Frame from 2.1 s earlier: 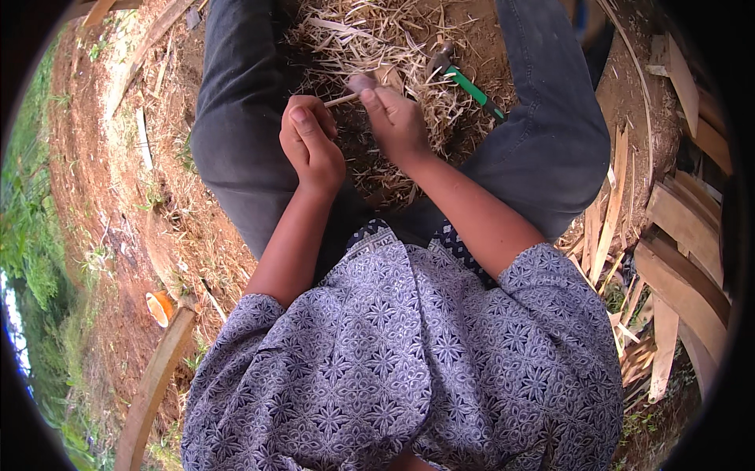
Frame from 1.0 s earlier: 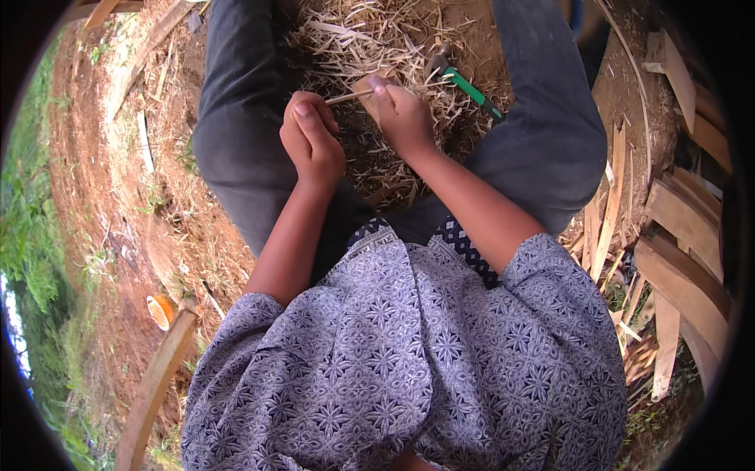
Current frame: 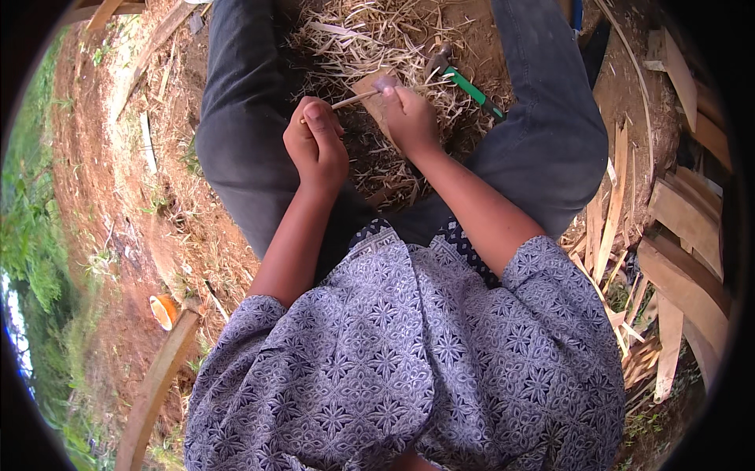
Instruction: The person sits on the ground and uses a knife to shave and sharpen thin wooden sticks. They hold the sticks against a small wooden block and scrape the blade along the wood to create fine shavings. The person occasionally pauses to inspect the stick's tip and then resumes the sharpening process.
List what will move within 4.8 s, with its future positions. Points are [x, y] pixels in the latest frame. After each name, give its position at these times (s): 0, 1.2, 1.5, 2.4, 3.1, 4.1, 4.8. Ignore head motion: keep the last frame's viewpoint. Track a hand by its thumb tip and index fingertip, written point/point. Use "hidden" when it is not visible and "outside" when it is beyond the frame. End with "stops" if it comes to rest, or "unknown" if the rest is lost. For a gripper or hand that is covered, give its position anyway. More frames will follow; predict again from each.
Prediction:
thin wooden stick: [344, 104] [353, 120] [364, 123] [369, 123] [343, 143] [372, 121] [370, 118]
small greyish knife blade: [385, 82] [381, 91] [372, 100] [380, 109] [349, 110] [395, 92] [407, 113]
left hand: [310, 103]/[332, 122] [342, 132]/[354, 140] [364, 145]/[371, 151] [363, 133]/[371, 150] [354, 127]/[361, 143] [374, 138]/[372, 149] [368, 133]/[367, 149]
right hand: [370, 95]/[364, 98] [383, 94]/[380, 90] [395, 107]/[380, 96] [412, 115]/[385, 108] [373, 126]/[358, 107] [415, 114]/[391, 91] [406, 120]/[386, 88]

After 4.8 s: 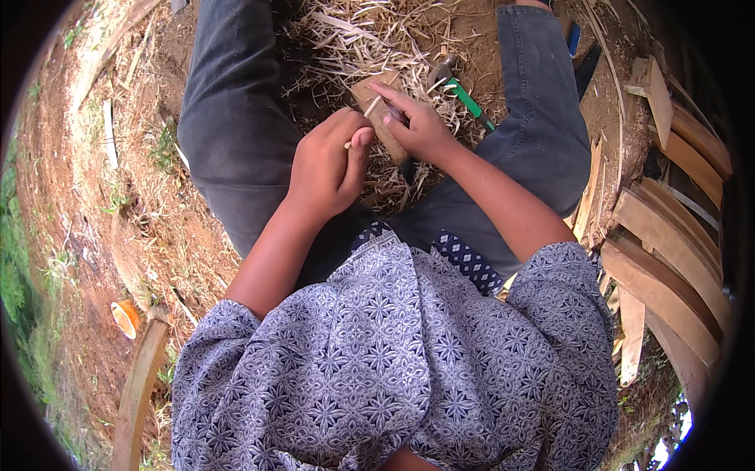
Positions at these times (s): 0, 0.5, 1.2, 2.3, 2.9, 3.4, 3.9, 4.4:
thin wooden stick: [368, 112] [368, 116] [356, 112] [358, 121] [328, 89] [364, 48] [395, 53] [369, 54]
small greyish knife blade: [390, 108] [377, 91] [376, 96] hidden hidden hidden hidden hidden
left hand: [369, 126]/[360, 141] [370, 130]/[362, 146] [343, 121]/[346, 143] [365, 135]/[361, 143] [345, 75]/[342, 91] [384, 39]/[370, 55] [391, 57]/[379, 67] [359, 49]/[351, 69]
right hand: [388, 114]/[372, 83] [400, 109]/[372, 90] [389, 119]/[368, 87] [383, 132]/[365, 90] [381, 140]/[361, 117] [390, 91]/[383, 66] [407, 70]/[401, 41] [384, 84]/[381, 45]

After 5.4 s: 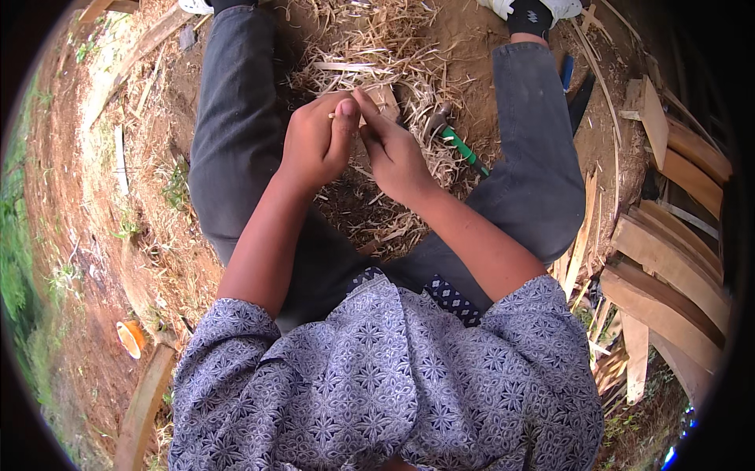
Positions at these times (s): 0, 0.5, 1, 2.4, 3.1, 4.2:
thin wooden stick: [334, 114] [334, 109] [340, 103] [344, 103] [342, 107] [336, 108]
left hand: [352, 102]/[347, 123] [350, 93]/[349, 116] [358, 86]/[356, 107] [327, 90]/[333, 101] [319, 98]/[323, 108] [316, 96]/[322, 104]
right hand: [374, 129]/[365, 92] [373, 125]/[367, 92] [373, 119]/[371, 87] [368, 123]/[360, 94] [369, 124]/[362, 96] [361, 126]/[350, 99]

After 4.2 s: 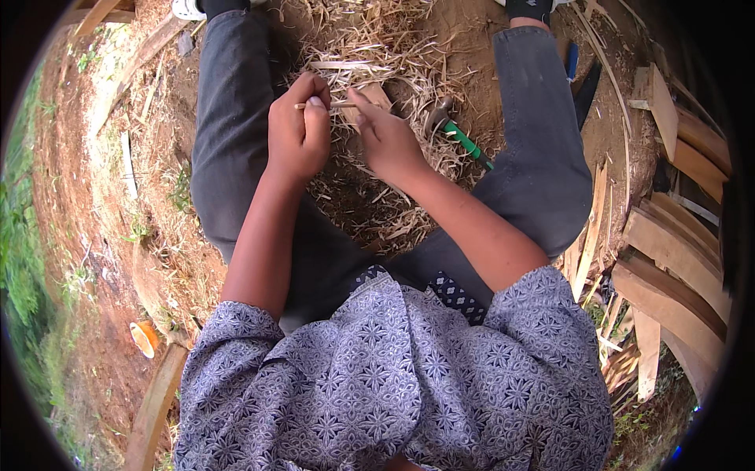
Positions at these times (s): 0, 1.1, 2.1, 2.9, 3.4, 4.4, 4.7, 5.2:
thin wooden stick: [337, 105] [357, 91] [338, 89] [332, 91] [329, 88] [340, 89] [338, 80] [343, 79]
small greyish knife blade: hidden [386, 96] hidden hidden hidden hidden [386, 86] [357, 81]
left hand: [316, 93]/[323, 101] [338, 87]/[344, 98] [314, 66]/[323, 90] [313, 65]/[327, 88] [313, 65]/[327, 79] [320, 63]/[334, 84] [315, 63]/[336, 72] [330, 69]/[341, 73]
right hand: [365, 122]/[353, 94] [385, 103]/[385, 89] [360, 107]/[358, 74] [362, 117]/[359, 79] [362, 118]/[356, 79] [365, 111]/[358, 75] [391, 98]/[384, 77] [367, 105]/[362, 81]

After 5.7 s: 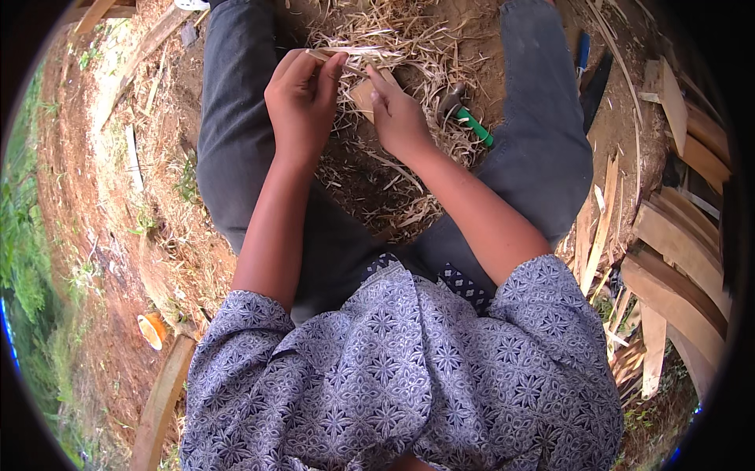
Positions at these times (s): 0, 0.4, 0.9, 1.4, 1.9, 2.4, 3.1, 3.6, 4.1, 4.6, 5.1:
thin wooden stick: [344, 67] [339, 65] [334, 64] [334, 65] [332, 65] [317, 65] [358, 72] [339, 106] [353, 86] [337, 64] [367, 79]
small greyish knife blade: [357, 68] [354, 67] hidden hidden hidden [356, 117] [367, 96] [375, 83] [394, 57] [372, 51] [398, 52]
left hand: [336, 57]/[327, 64] [337, 57]/[331, 64] [339, 57]/[324, 73] [335, 55]/[322, 71] [336, 55]/[320, 73] [313, 21]/[302, 49] [367, 131]/[372, 114] [316, 100]/[316, 91] [332, 78]/[332, 70] [324, 51]/[320, 50] [358, 63]/[349, 58]
right hand: [372, 96]/[366, 63] [374, 95]/[368, 64] [371, 95]/[366, 64] [372, 95]/[368, 63] [372, 98]/[367, 69] [347, 99]/[342, 90] [347, 83]/[352, 94] [399, 58]/[383, 70] [406, 46]/[399, 48] [376, 52]/[372, 45] [404, 55]/[403, 43]

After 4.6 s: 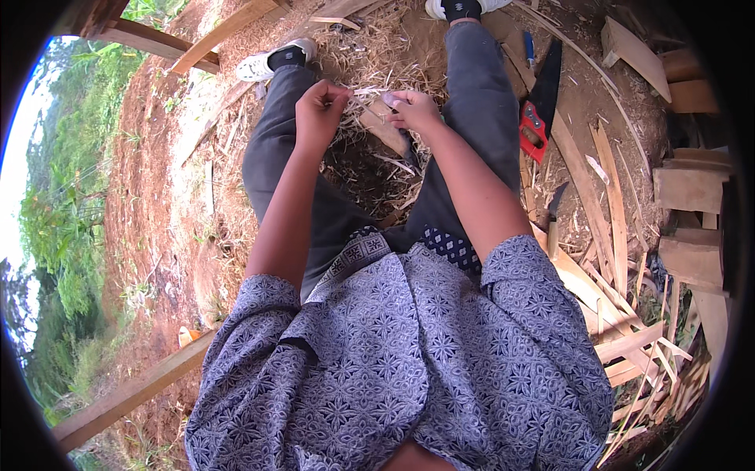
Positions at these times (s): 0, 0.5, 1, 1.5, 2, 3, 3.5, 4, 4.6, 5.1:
thin wooden stick: [359, 104] [379, 111] [373, 106] [370, 113] [364, 140] [352, 127] [355, 123] [346, 128] [353, 125] [346, 125]
small greyish knife blade: [390, 99] [411, 98] [425, 88] [391, 101] [371, 137] [364, 134] hidden hidden hidden hidden
left hand: [348, 94]/[346, 94] [371, 100]/[365, 98] [371, 88]/[364, 88] [362, 106]/[349, 112] [369, 160]/[349, 157] [343, 129]/[332, 135] [360, 127]/[347, 116] [344, 127]/[337, 129] [342, 124]/[338, 125] [349, 121]/[338, 129]
right hand: [392, 98]/[391, 95] [414, 99]/[416, 92] [426, 90]/[421, 83] [393, 108]/[382, 100] [383, 158]/[366, 136] [383, 148]/[375, 125] [394, 150]/[393, 131] [380, 143]/[376, 124] [379, 140]/[379, 119] [374, 146]/[370, 118]

